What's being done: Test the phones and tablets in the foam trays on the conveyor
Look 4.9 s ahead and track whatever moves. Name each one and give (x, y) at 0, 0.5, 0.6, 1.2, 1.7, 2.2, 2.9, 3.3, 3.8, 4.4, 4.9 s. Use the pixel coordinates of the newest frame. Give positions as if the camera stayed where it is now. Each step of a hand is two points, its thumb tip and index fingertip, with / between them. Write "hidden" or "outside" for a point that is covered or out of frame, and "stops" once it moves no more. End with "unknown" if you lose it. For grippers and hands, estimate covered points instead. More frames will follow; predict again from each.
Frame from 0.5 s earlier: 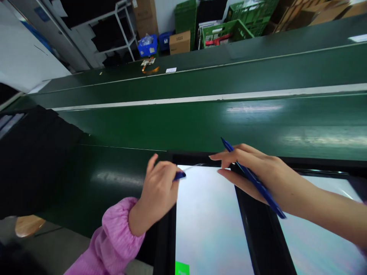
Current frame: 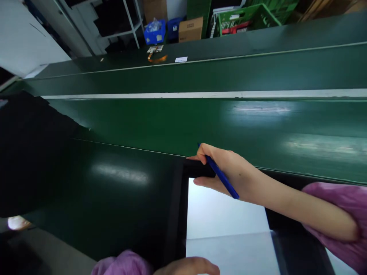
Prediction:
blue pen: (219, 173) (223, 172) (283, 170) outside outside hidden outside outside outside hidden hidden
blue pen cap: (194, 229) (193, 264) (193, 271) (275, 216) (283, 218) (281, 247) (293, 222) (267, 233) (279, 222) outside outside
clear protective screen film: (235, 259) (234, 249) (233, 247) outside stops
right hand: (198, 178)/(203, 165) (206, 175)/(211, 161) (228, 165)/(251, 159) (276, 249)/(328, 268) outside unknown

